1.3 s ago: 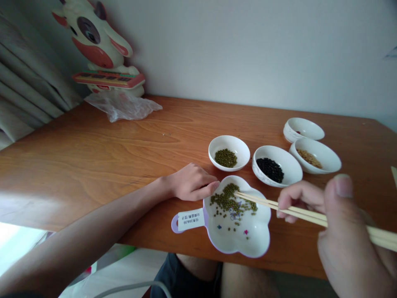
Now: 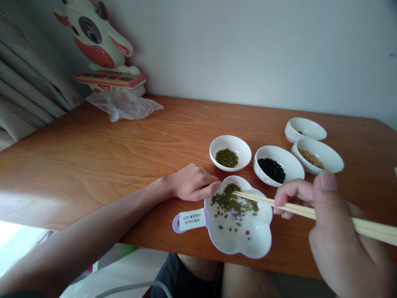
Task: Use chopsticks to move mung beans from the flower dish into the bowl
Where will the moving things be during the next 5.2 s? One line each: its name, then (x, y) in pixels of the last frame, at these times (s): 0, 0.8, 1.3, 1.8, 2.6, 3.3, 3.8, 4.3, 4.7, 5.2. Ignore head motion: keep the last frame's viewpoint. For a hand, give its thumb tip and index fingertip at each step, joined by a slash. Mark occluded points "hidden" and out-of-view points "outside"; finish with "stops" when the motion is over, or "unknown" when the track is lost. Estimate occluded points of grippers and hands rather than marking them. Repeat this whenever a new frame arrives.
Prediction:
pair of wooden chopsticks: (309, 214) (312, 222) (315, 227) (321, 221) (316, 243) (308, 255) (295, 153) (311, 196) (316, 201) (329, 212)

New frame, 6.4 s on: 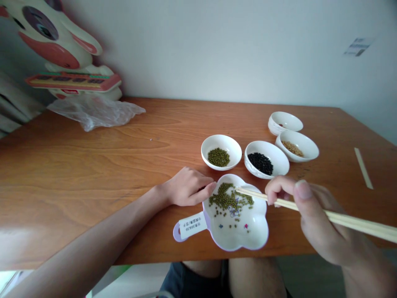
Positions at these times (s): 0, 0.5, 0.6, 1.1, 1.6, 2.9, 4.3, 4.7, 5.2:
pair of wooden chopsticks: (310, 211) (298, 157) (302, 175) (304, 204) (310, 210) (309, 215) (304, 209) (309, 214) (311, 216)
right hand: (292, 187)/(277, 209) (263, 147)/(262, 174) (262, 158)/(259, 184) (291, 182)/(271, 204) (281, 188)/(269, 207) (279, 191)/(265, 209) (264, 190)/(266, 203) (282, 191)/(274, 212) (276, 192)/(271, 213)

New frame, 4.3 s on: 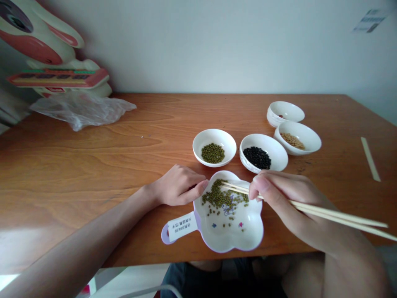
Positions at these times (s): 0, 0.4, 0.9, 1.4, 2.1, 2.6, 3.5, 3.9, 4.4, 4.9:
pair of wooden chopsticks: (301, 208) (305, 214) (307, 216) (307, 213) (307, 212) (305, 212) (305, 210) (304, 219) (306, 216) (303, 207)
right hand: (257, 187)/(260, 201) (276, 189)/(268, 211) (269, 190)/(264, 212) (288, 189)/(267, 214) (276, 183)/(258, 207) (296, 187)/(267, 211) (268, 182)/(257, 203) (276, 193)/(260, 216) (272, 188)/(259, 212) (305, 177)/(268, 209)

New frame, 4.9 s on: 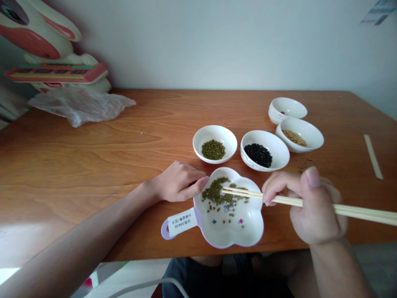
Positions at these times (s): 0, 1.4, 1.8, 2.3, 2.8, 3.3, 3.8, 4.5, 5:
pair of wooden chopsticks: (305, 204) (308, 213) (308, 214) (308, 216) (313, 185) (296, 201) (287, 211) (290, 211) (290, 212)
right hand: (308, 172)/(269, 206) (294, 191)/(259, 211) (293, 190)/(259, 212) (287, 190)/(257, 213) (364, 159)/(271, 180) (340, 181)/(267, 206) (301, 192)/(258, 211) (294, 189)/(256, 211) (301, 194)/(259, 212)

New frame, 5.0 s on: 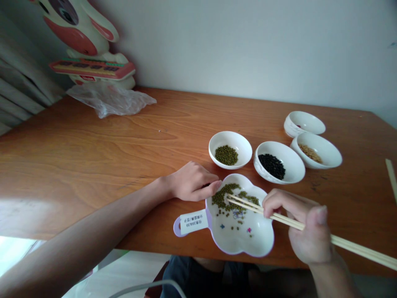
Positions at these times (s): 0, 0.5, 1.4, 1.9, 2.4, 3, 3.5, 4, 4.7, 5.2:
pair of wooden chopsticks: (307, 228) (307, 225) (307, 220) (305, 222) (312, 182) (302, 222) (301, 223) (303, 225) (306, 229) (307, 232)

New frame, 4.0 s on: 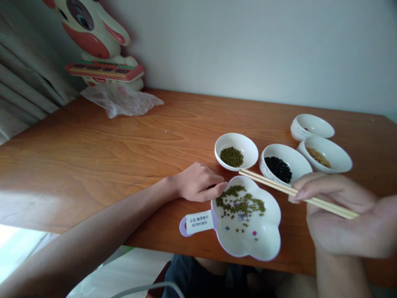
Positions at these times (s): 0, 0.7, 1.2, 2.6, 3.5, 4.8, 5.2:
pair of wooden chopsticks: (312, 231) (315, 235) (316, 238) (325, 186) (318, 230) (322, 201) (312, 229)

